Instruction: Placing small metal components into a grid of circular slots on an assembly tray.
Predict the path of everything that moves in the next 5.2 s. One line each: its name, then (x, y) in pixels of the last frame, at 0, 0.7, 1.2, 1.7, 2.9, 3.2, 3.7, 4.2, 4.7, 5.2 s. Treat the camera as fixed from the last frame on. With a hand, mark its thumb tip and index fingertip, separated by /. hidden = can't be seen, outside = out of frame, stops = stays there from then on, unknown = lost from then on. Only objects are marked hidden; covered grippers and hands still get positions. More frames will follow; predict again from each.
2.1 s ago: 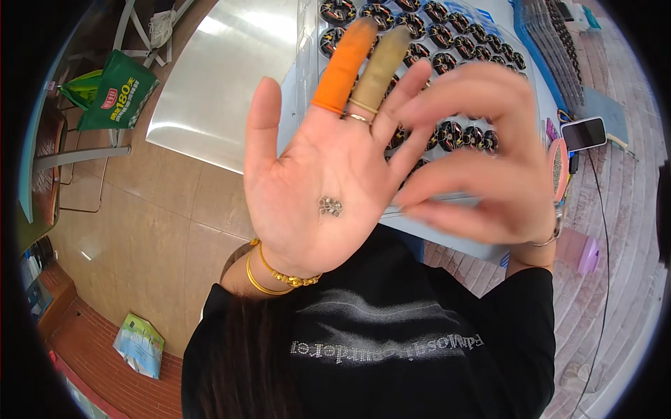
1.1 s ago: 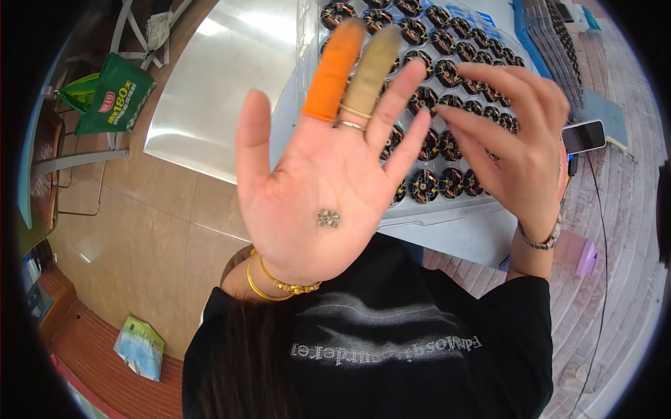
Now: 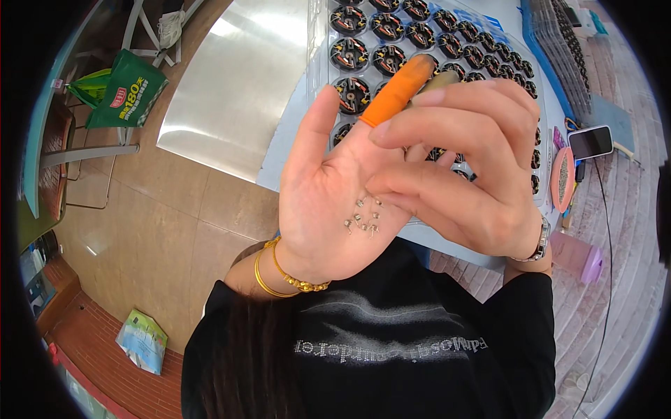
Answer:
bunch of small metal components: (363, 217) (360, 203) (359, 194) (350, 203) (355, 199) (361, 211) (334, 210) (335, 210) (336, 209) (340, 209)
right hand: (403, 185)/(388, 170) (462, 88)/(462, 77) (464, 93)/(462, 83) (420, 186)/(406, 170) (429, 174)/(435, 174) (496, 84)/(505, 78) (458, 48)/(461, 43) (442, 56)/(443, 49) (453, 100)/(445, 76) (389, 199)/(376, 187)

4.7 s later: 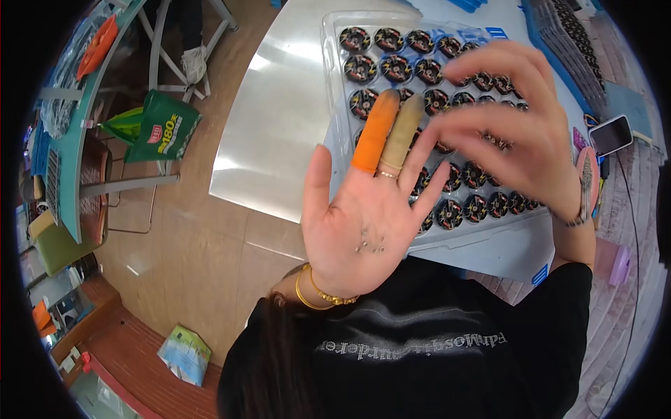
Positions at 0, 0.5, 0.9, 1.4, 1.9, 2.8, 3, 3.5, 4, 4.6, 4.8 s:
left hand: (318, 141)/(386, 96) (310, 149)/(398, 102) (316, 147)/(399, 108) (317, 140)/(401, 102) (311, 145)/(392, 102) (316, 146)/(395, 101) (309, 145)/(389, 95) (316, 144)/(397, 99) (320, 148)/(397, 102) unknown
right hand: (464, 135)/(453, 118) (414, 231)/(401, 224) (409, 234)/(399, 227) (421, 229)/(414, 215) (416, 251)/(408, 242) (448, 47)/(450, 44) (454, 54)/(447, 45) (419, 216)/(400, 211) (417, 183)/(407, 172) (420, 43)/(418, 36) (428, 49)/(418, 41)

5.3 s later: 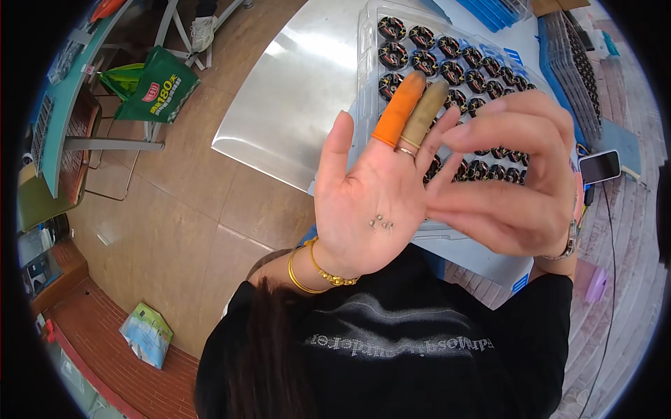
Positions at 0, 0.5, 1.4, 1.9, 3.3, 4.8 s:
right hand: (448, 204)/(443, 189) (429, 222)/(425, 207) (454, 70)/(456, 65) (460, 79)/(454, 71) (431, 198)/(425, 183) (456, 112)/(452, 102)

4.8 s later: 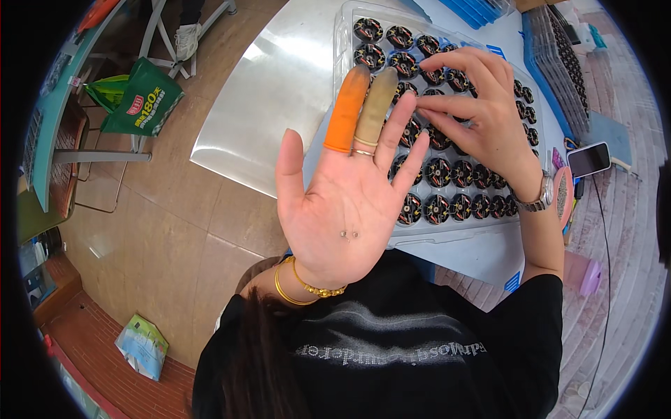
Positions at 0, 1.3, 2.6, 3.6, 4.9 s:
right hand: (435, 111)/(430, 101) (393, 232)/(381, 213) (414, 216)/(412, 207) (442, 142)/(441, 134) (445, 172)/(441, 163)

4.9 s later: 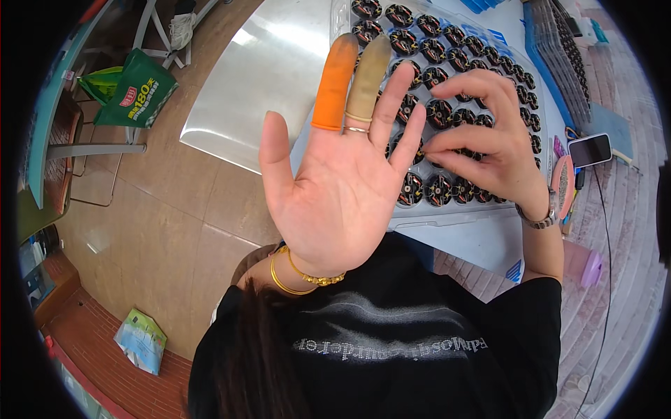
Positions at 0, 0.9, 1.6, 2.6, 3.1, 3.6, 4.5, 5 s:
bunch of small metal components: hidden hidden hidden (574, 185) (503, 246) (495, 255) (441, 269) (433, 275)
left hand: (265, 106)/(346, 44) (291, 120)/(356, 55) (464, 181)/(510, 175) (522, 212)/(532, 215) (520, 199)/(538, 201) (510, 204)/(537, 206) (443, 201)/(495, 205) (436, 204)/(485, 201)
right hand: (446, 154)/(442, 143) (569, 149)/(572, 139) (564, 182)/(564, 181) (576, 188)/(574, 184) (524, 254)/(526, 242) (519, 258)/(529, 250) (475, 254)/(470, 246) (476, 244)/(481, 231)

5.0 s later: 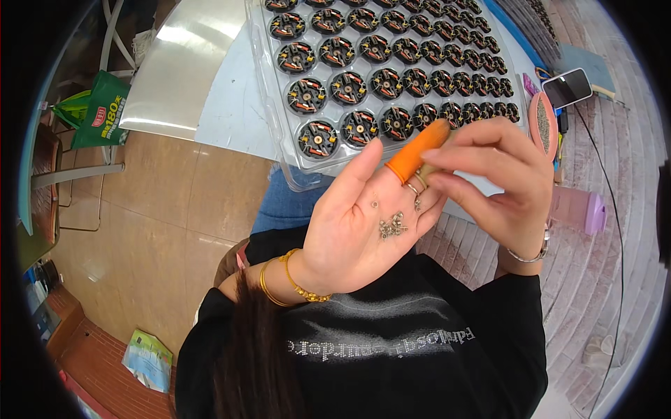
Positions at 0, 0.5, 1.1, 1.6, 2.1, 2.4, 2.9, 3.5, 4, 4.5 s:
bunch of small metal components: (392, 225) (385, 239) (359, 247) (365, 247) (371, 248) (369, 249) (365, 243) (365, 248) (370, 245) (370, 223)
left hand: (373, 136)/(442, 131) (368, 160)/(438, 144) (358, 167)/(426, 174) unknown
right hand: (439, 179)/(436, 155) (427, 196)/(429, 178) (403, 144)/(399, 130) (408, 139)/(398, 130) (408, 226)/(376, 219) (391, 178)/(381, 168) (367, 146)/(351, 135) (410, 190)/(384, 170) (416, 237)/(405, 226) (411, 191)/(402, 168)

